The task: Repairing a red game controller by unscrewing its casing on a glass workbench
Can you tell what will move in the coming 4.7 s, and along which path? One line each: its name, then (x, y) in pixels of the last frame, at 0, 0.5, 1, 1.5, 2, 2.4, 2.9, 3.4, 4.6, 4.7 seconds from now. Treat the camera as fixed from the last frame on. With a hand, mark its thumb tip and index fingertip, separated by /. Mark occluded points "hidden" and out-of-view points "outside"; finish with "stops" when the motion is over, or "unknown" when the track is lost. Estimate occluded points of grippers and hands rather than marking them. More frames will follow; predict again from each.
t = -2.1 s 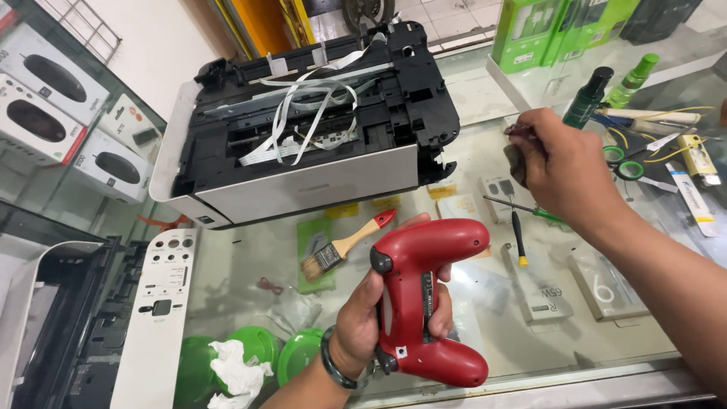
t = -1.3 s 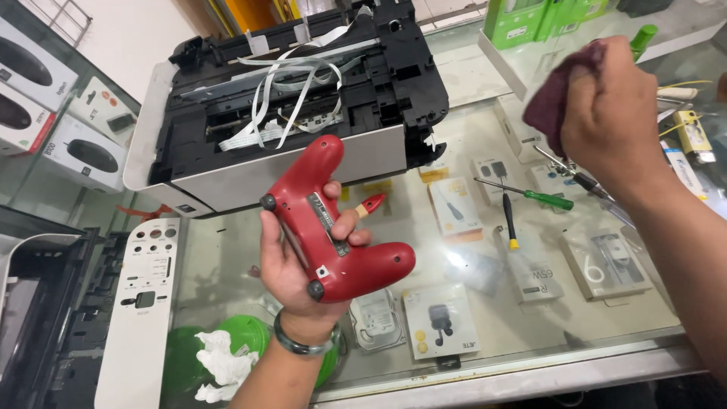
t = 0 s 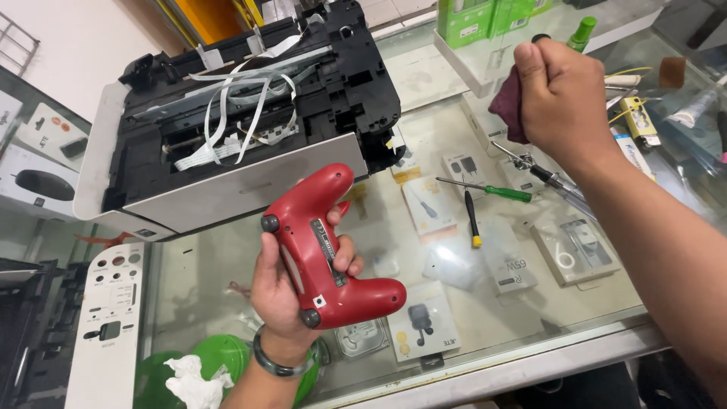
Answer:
red game controller: (318, 253) (307, 254) (286, 249) (318, 259) (328, 269) (331, 269) (331, 268) (340, 267) (380, 288) (381, 288)
maroon cloth rag: (509, 102) (511, 68) (520, 179) (511, 202) (510, 179) (494, 143) (481, 142) (477, 144) (472, 149) (472, 149)
green-handled screwdriver: (486, 189) (486, 189) (486, 189) (477, 186) (475, 149) (466, 107) (461, 96) (456, 100) (448, 263) (445, 268)
left hand: (268, 235)/(330, 205) (254, 239)/(315, 210) (231, 236)/(292, 208) (268, 241)/(328, 213) (281, 248)/(325, 190) (280, 251)/(325, 191) (281, 250)/(326, 191) (294, 245)/(334, 191) (329, 253)/(392, 230) (331, 255)/(370, 210)
right hand: (523, 45)/(550, 88) (500, 70)/(519, 68) (493, 165)/(529, 171) (501, 215)/(507, 185) (491, 167)/(505, 161) (475, 113)/(493, 132) (466, 127)/(453, 79) (460, 112)/(455, 117) (454, 277)/(464, 268) (448, 279)/(454, 267)

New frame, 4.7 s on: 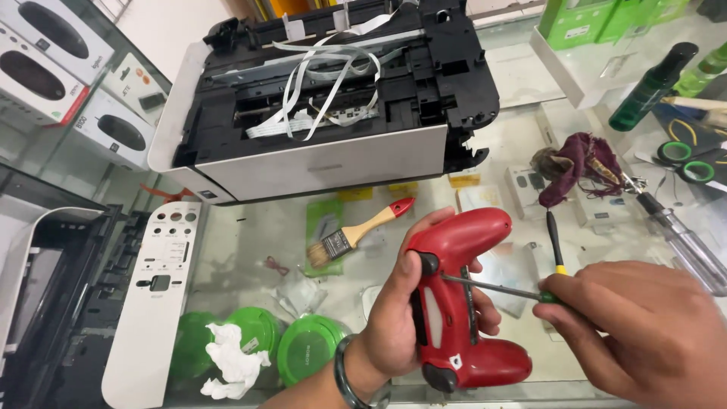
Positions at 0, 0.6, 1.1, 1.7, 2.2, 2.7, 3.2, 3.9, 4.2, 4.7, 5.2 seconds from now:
red game controller: (456, 302) (455, 311) (455, 310) (459, 320) (461, 326) (462, 327) (461, 326) (421, 286) (418, 281) (411, 268) (413, 269)
green-handled screwdriver: (537, 295) (547, 300) (555, 299) (560, 302) (555, 299) (558, 296) (561, 292) (621, 262) (612, 360) (555, 365) (544, 361)
left hand: (410, 256)/(450, 214) (398, 251)/(458, 220) (402, 252)/(460, 221) (434, 257)/(468, 245) (437, 259)/(471, 252) (437, 258)/(471, 254) (431, 253)/(470, 252) (429, 313)/(406, 195) (425, 314)/(401, 198) (426, 293)/(385, 196) (437, 295)/(391, 196)
right hand: (539, 309)/(547, 296) (543, 310)/(553, 288) (549, 315)/(554, 286) (548, 317)/(581, 305) (565, 302)/(582, 306) (555, 304)/(572, 302) (564, 297)/(555, 296) (612, 268)/(640, 269) (606, 373)/(631, 354) (563, 388)/(557, 348) (550, 384)/(542, 339)

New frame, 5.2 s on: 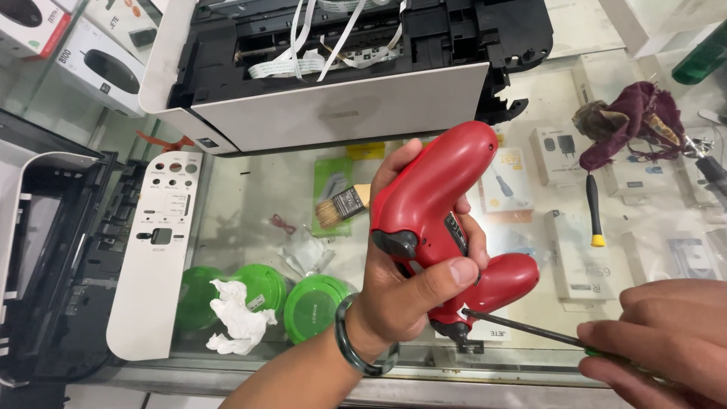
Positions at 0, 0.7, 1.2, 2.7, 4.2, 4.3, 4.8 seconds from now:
red game controller: (441, 236) (443, 230) (435, 222) (453, 233) (438, 229) (444, 231) (450, 234)
green-handled screwdriver: (579, 343) (550, 310) (552, 317) (533, 270) (520, 295) (525, 295) (529, 287)
left hand: (469, 267)/(417, 151) (480, 267)/(441, 179) (470, 259)/(429, 160) (461, 221)/(417, 167) (427, 192)/(412, 173) (433, 192)/(416, 172) (438, 194)/(422, 176)
right hand: (581, 366)/(579, 319) (565, 309)/(574, 335) (555, 327)/(569, 316) (555, 263)/(540, 210) (556, 345)/(524, 312) (542, 375)/(534, 310) (526, 313)/(566, 275)

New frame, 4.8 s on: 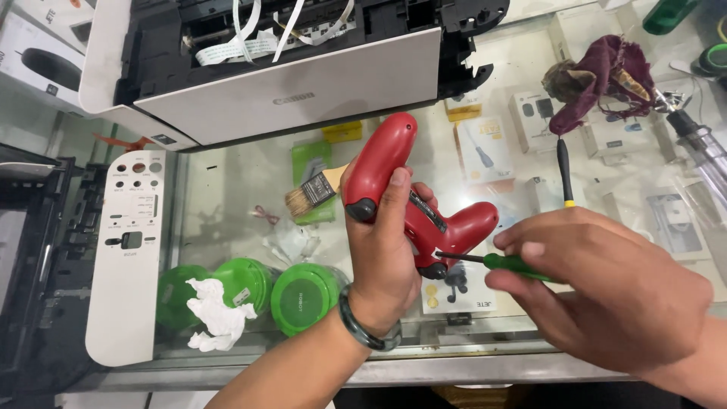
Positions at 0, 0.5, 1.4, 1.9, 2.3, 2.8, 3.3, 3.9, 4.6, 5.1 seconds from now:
green-handled screwdriver: (493, 261) (486, 262) (495, 260) (499, 249) (498, 247) (501, 242) (503, 231) (507, 239) (512, 243) (504, 234)
left hand: (400, 172)/(386, 155) (389, 169)/(386, 148) (392, 169)/(396, 162) (397, 168)/(391, 146) (395, 170)/(400, 151) (396, 169)/(396, 158) (396, 169)/(400, 164) (399, 171)/(397, 151) (396, 171)/(401, 153) (402, 171)/(374, 163)
right hand: (493, 287)/(526, 246) (525, 278)/(521, 256) (542, 275)/(575, 240) (531, 260)/(577, 237) (524, 281)/(574, 238) (552, 252)/(585, 230) (557, 231)/(584, 211) (536, 245)/(581, 230) (534, 273)/(585, 237) (529, 247)/(582, 230)

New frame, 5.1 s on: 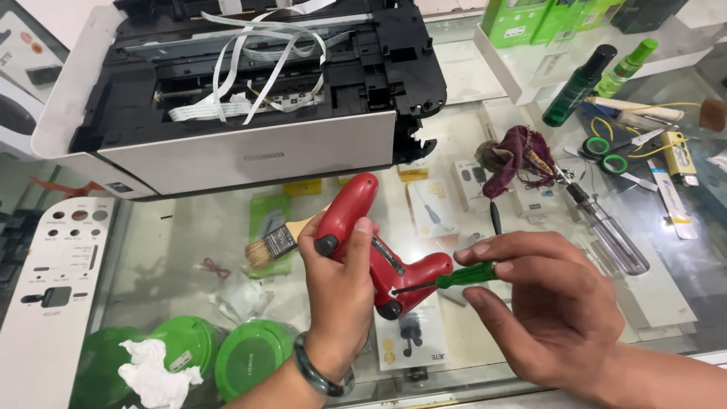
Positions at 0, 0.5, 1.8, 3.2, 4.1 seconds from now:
red game controller: (379, 257) (393, 267) stops
left hand: (360, 224)/(333, 216) (383, 235)/(350, 224) (384, 236)/(347, 233) stops
right hand: (469, 291)/(507, 274) (451, 301)/(493, 283) (452, 320)/(500, 266) (454, 304)/(489, 270) (465, 285)/(494, 257)

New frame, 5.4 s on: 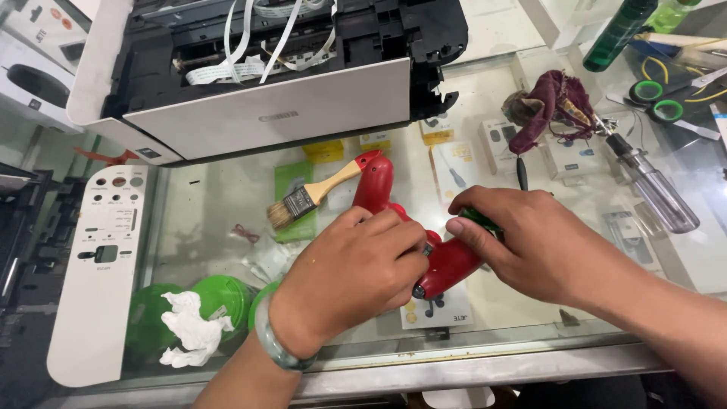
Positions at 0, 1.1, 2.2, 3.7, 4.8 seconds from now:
red game controller: (407, 233) (409, 227) (440, 206) (432, 268) (393, 248)
green-handled screwdriver: (475, 218) (478, 248) (524, 217) hidden (455, 230)
wooden paintbrush with red tip: (320, 190) (320, 190) (308, 173) (300, 175) (300, 175)
left hand: (403, 259)/(398, 271) (296, 214)/(314, 224) (314, 207)/(325, 211) (424, 247)/(440, 209) (367, 213)/(411, 198)
right hand: (453, 225)/(455, 219) (463, 315)/(444, 242) (503, 264)/(482, 212) (594, 291)/(558, 276) (462, 248)/(487, 241)

